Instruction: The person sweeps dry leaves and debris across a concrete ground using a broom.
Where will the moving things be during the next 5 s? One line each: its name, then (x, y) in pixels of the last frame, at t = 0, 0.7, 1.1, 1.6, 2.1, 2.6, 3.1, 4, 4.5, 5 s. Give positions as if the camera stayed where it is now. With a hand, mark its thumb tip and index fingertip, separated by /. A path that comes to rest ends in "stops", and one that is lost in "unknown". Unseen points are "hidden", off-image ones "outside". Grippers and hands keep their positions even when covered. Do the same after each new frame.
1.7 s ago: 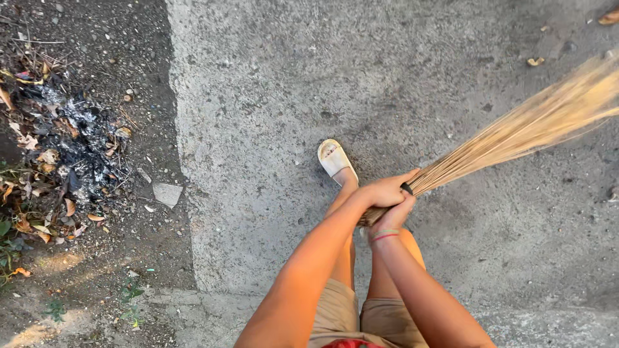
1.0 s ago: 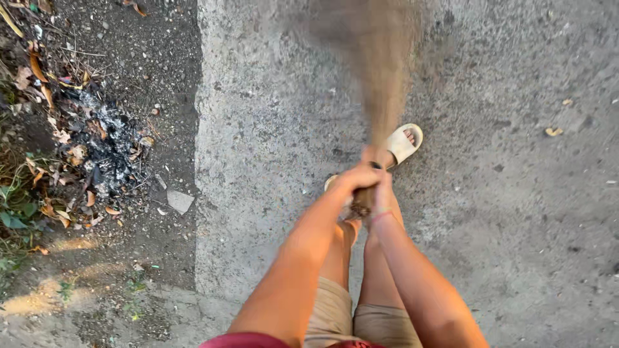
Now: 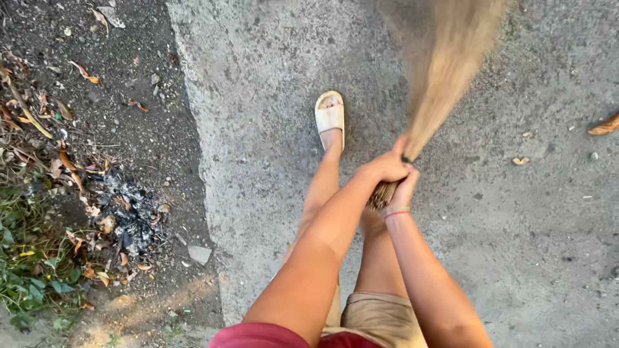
stick broom: (440, 87) (222, 89) outside outside (554, 25) (594, 101) (506, 102) outside (582, 221) outside
curled orange leaf: (605, 126) (605, 126) (605, 126) (605, 126) (605, 126) (605, 126) (605, 126) outside hidden hidden
left hand: (407, 168)/(401, 132) (287, 123)/(278, 122) (380, 54)/(397, 7) outside (515, 78)/(527, 19) (554, 144)/(552, 104) (522, 221)/(496, 176) outside (587, 171)/(582, 173) outside
right hand: (405, 164)/(390, 158) (273, 125)/(274, 136) (381, 43)/(365, 38) outside (504, 79)/(474, 85) (546, 143)/(533, 136) (495, 216)/(474, 215) outside (564, 170)/(560, 150) outside

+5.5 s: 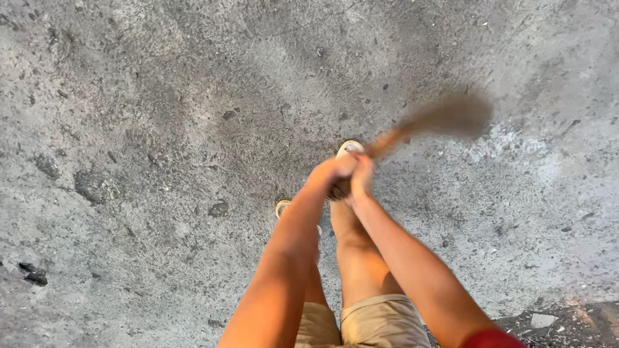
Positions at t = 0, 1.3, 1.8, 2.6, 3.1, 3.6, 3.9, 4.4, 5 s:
stick broom: (401, 132) outside outside outside outside outside outside outside outside
left hand: (366, 160)/(363, 141) (386, 10)/outside (401, 45)/(395, 44) outside outside outside outside outside outside
right hand: (359, 158)/(345, 157) (373, 16)/(362, 34) (408, 27)/(395, 40) outside outside outside outside outside outside

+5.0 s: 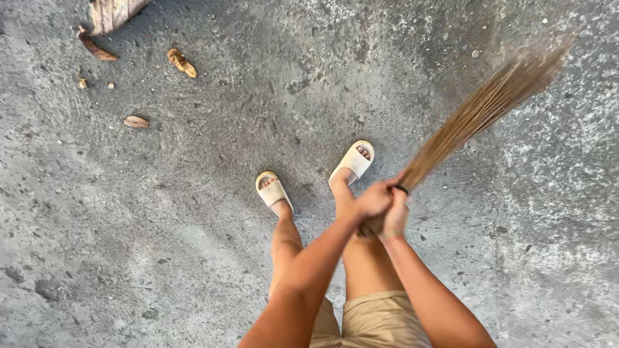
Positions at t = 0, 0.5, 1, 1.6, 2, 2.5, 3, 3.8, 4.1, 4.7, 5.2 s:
stick broom: (459, 130) (299, 79) (392, 19) outside outside outside outside outside outside outside outside
left hand: (393, 194)/(394, 179) (348, 130)/(318, 113) (378, 93)/(378, 79) outside (304, 11)/(303, 8) outside outside outside outside outside outside
right hand: (394, 190)/(381, 187) (344, 134)/(337, 141) (369, 83)/(359, 90) (315, 12)/(310, 21) outside/(291, 12) outside outside outside outside outside outside

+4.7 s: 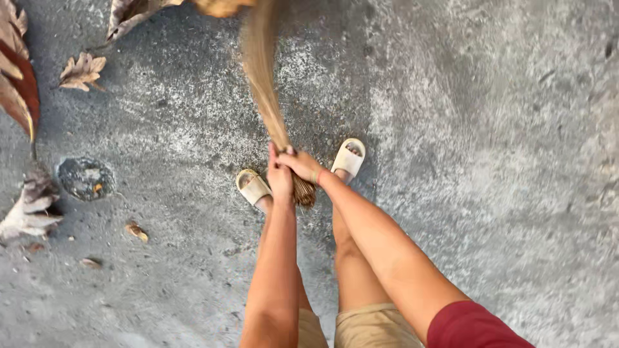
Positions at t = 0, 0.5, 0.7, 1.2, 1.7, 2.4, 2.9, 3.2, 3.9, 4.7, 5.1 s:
stick broom: (265, 92) (387, 64) (443, 118) (213, 14) (357, 3) outside outside outside outside outside outside
large lobed tan leaf: (222, 6) outside stops
left hand: (289, 156)/(281, 142) (421, 176)/(390, 144) (403, 196)/(402, 164) (283, 98)/(258, 81) (341, 101)/(347, 94) outside outside outside outside outside outside
right hand: (282, 158)/(283, 162) (418, 179)/(404, 175) (401, 192)/(387, 195) (284, 102)/(280, 112) (328, 77)/(320, 84) outside/(410, 9) outside outside outside outside outside

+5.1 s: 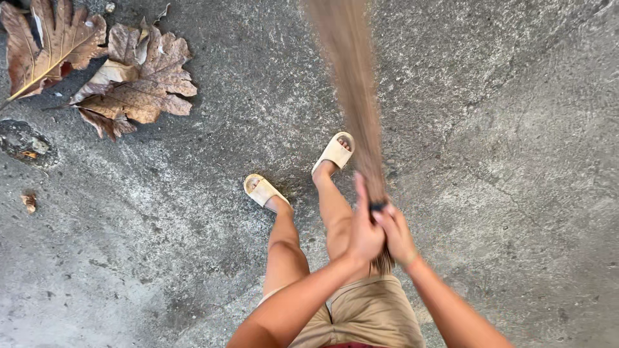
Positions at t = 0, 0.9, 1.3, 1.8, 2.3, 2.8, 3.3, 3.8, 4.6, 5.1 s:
stick broom: (362, 121) (423, 61) outside outside outside outside outside outside outside outside
left hand: (382, 211)/(355, 176) (409, 159)/(392, 116) (247, 69)/(237, 56) outside outside outside outside outside (525, 12)/outside (333, 13)/outside
right hand: (376, 214)/(373, 217) (405, 156)/(393, 153) (230, 60)/(234, 73) outside outside/(356, 4) outside outside outside (518, 13)/(500, 23) (325, 31)/(323, 48)

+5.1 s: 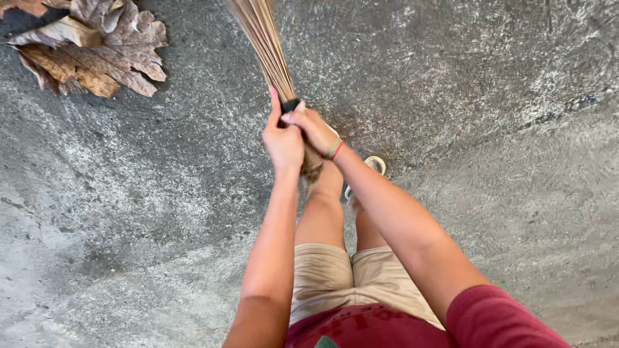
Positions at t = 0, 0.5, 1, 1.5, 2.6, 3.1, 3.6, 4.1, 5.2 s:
stick broom: (274, 63) (413, 134) outside (457, 2) outside outside hidden (443, 1) outside
left hand: (302, 114)/(278, 90) (386, 198)/(385, 169) (601, 153)/(596, 114) (491, 82)/(465, 65) outside outside unknown
right hand: (293, 119)/(289, 127) (375, 196)/(360, 194) (572, 157)/(554, 156) (476, 90)/(463, 101) outside outside outside outside outside

